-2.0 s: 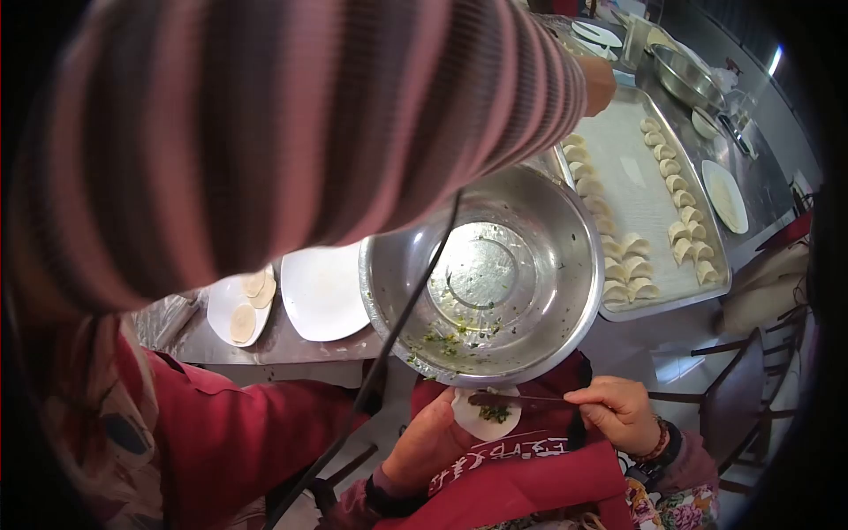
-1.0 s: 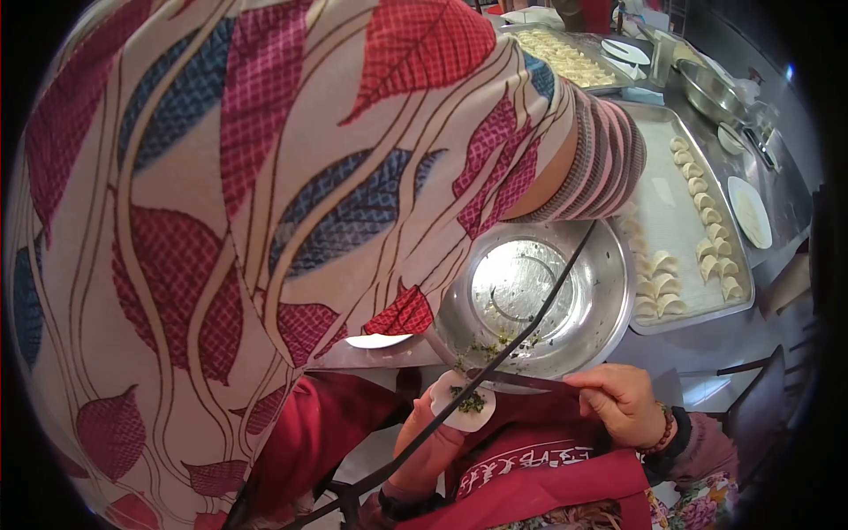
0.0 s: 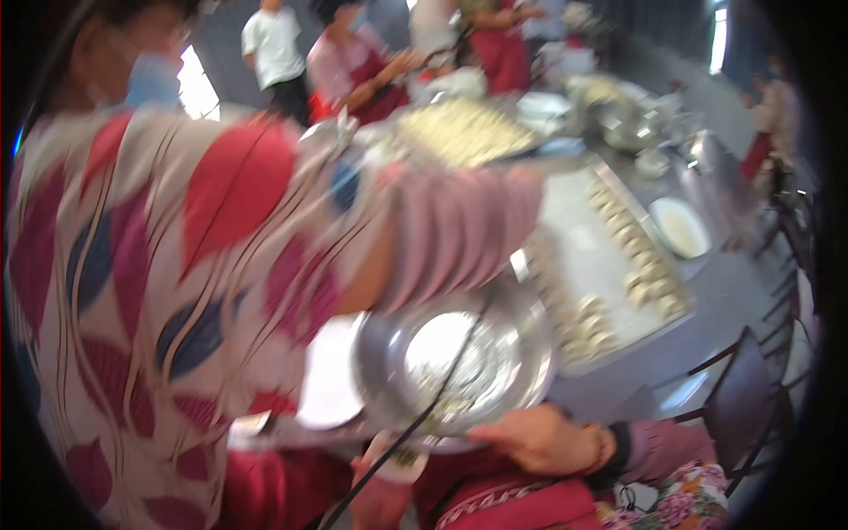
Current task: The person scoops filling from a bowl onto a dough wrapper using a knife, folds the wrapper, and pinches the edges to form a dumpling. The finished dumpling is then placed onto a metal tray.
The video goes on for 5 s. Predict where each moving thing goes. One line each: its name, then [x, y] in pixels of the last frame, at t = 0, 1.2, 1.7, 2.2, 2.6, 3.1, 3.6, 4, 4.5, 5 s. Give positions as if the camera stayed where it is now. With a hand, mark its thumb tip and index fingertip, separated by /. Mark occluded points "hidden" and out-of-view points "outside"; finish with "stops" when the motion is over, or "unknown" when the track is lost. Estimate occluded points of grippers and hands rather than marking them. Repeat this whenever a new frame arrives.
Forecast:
flat metal knife: [453, 432] hidden hidden [493, 355] [477, 361] [473, 370] [450, 377] [438, 384] [441, 396] [439, 419]
round dough wrapper with green filling: [396, 457] hidden hidden [347, 459] [365, 459] [388, 450] [395, 453] [400, 455] [407, 457] [418, 461]
left hand: [375, 448]/[395, 418] [357, 407]/[395, 388] unknown
right hand: [499, 448]/[474, 434] [493, 363]/[494, 360] unknown

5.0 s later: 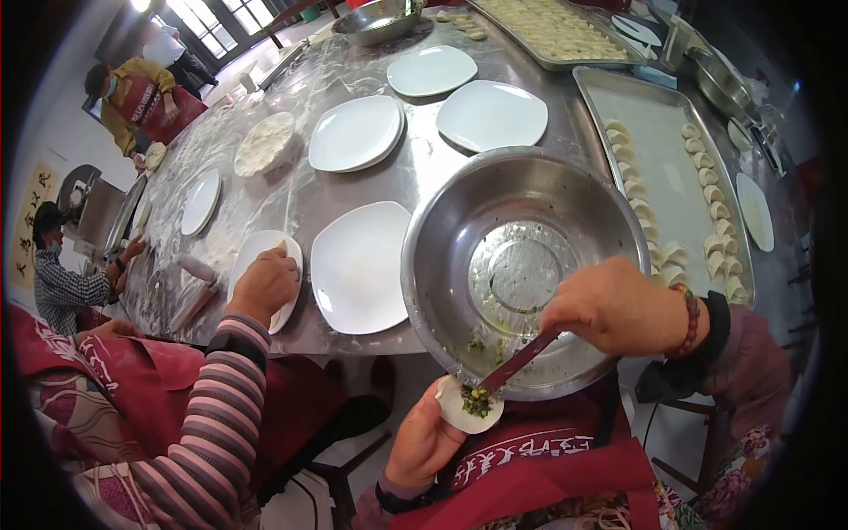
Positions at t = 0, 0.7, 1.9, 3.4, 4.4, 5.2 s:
flat metal knife: [519, 359] [536, 334] [491, 353] [484, 380] [486, 379] [526, 319]
round dough wrapper with green filling: [470, 403] [450, 412] [444, 397] [443, 404] [445, 405] [452, 402]
left hand: [421, 393]/[465, 371] [396, 410]/[452, 382] [388, 392]/[436, 365] [386, 398]/[436, 372] [385, 399]/[434, 374] [401, 393]/[445, 369]
right hand: [567, 328]/[556, 331] [581, 318]/[573, 314] [541, 325]/[529, 328] [540, 361]/[529, 357] [556, 368]/[544, 364] [572, 312]/[560, 307]

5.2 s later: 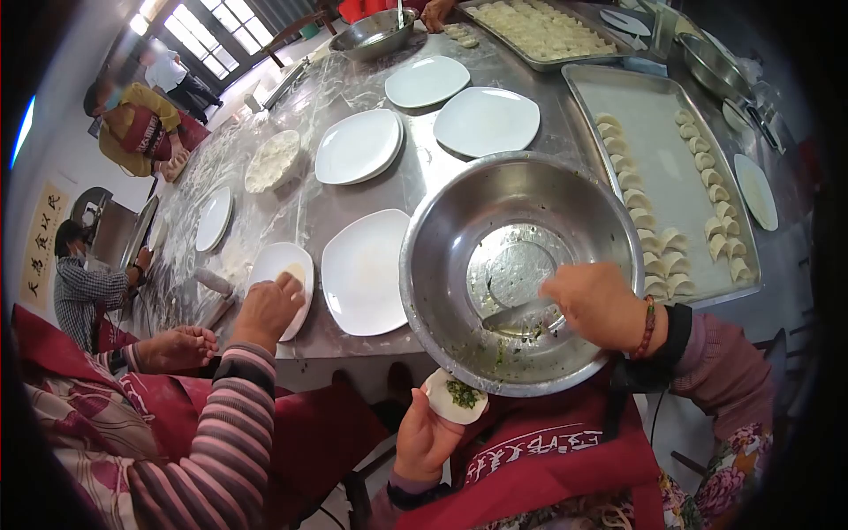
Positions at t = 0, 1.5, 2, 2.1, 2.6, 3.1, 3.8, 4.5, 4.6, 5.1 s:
flat metal knife: [522, 311] [540, 324] [529, 317] [527, 321] [527, 338] [530, 367] [529, 399] [508, 366] [508, 364] [508, 416]
round dough wrapper with green filling: [456, 395] [448, 407] [472, 405] [471, 405] [479, 407] stops
left hand: [407, 386]/[450, 363] [394, 402]/[441, 379] [429, 392]/[470, 369] [428, 391]/[468, 369] [438, 391]/[478, 368] [435, 393]/[482, 371] [428, 392]/[481, 372] stops
right hand: [566, 302]/[555, 298] [589, 316]/[572, 309] [571, 302]/[560, 302] [573, 306]/[558, 305] [577, 312]/[553, 318] [586, 343]/[567, 347] [587, 397]/[568, 384] [563, 346]/[550, 339] [559, 344]/[547, 337] [573, 396]/[555, 389]

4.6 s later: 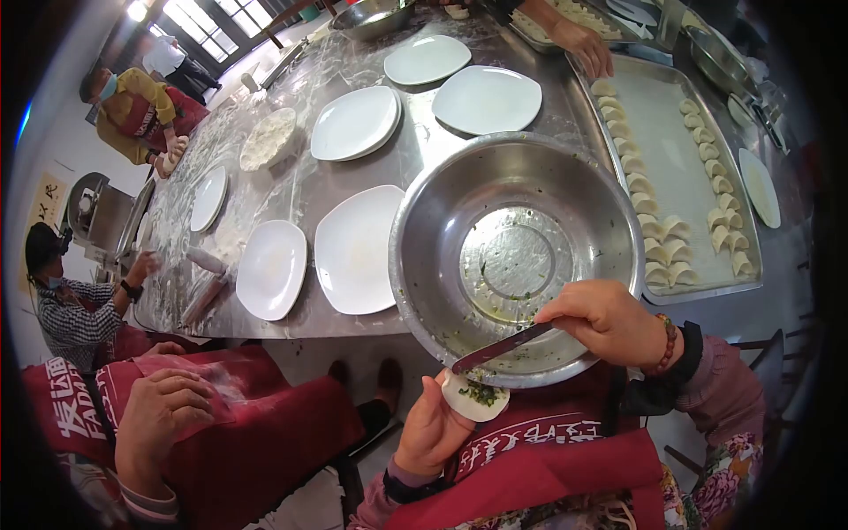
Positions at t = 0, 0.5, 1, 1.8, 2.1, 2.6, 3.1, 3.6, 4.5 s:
flat metal knife: [504, 346] [502, 401] [515, 386] [581, 288] [567, 284] [541, 290] [546, 294] [546, 299] [501, 361]
right hand: [557, 326]/[545, 318] [570, 383]/[552, 374] [568, 374]/[556, 367] [625, 278]/[618, 273] [612, 261]/[597, 261] [577, 259]/[561, 263] [575, 272]/[569, 270] [575, 264]/[567, 263] [544, 334]/[534, 324]

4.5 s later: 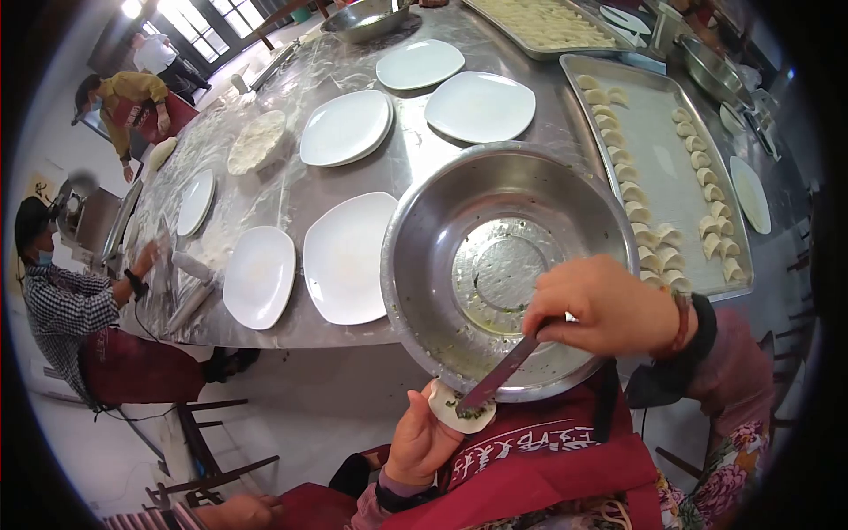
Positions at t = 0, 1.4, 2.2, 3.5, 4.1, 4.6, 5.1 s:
flat metal knife: [500, 374] [506, 353] [583, 299] [498, 276] stops
round dough wrapper with green filling: [462, 404] [438, 375] [412, 345] [341, 397] [348, 424] [339, 415] [359, 439]
left hand: [405, 388]/[459, 365] [324, 361]/[434, 323] [347, 358]/[390, 317] [288, 407]/[329, 370] [304, 427]/[337, 397] [301, 417]/[332, 390] [284, 442]/[352, 395]
right hand: [543, 347]/[533, 337] [585, 365]/[588, 360] [672, 305]/[678, 296] [623, 310]/[629, 309] [477, 385]/[471, 383] [459, 391]/[446, 381] [478, 480]/[484, 467]

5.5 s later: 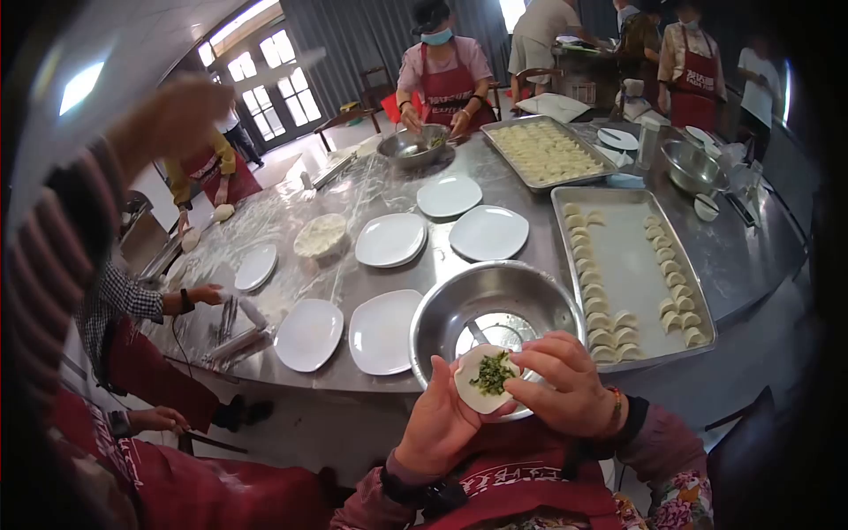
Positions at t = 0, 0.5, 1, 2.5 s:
round dough wrapper with green filling: [488, 379] [497, 360] [417, 315] [460, 208]
left hand: [429, 356]/[486, 346] [451, 347]/[497, 338] [370, 307]/[409, 296] [422, 188]/[454, 191]
right hand: [529, 396]/[522, 382] [519, 370]/[518, 364] [541, 352]/[536, 330] [597, 215]/[580, 220]

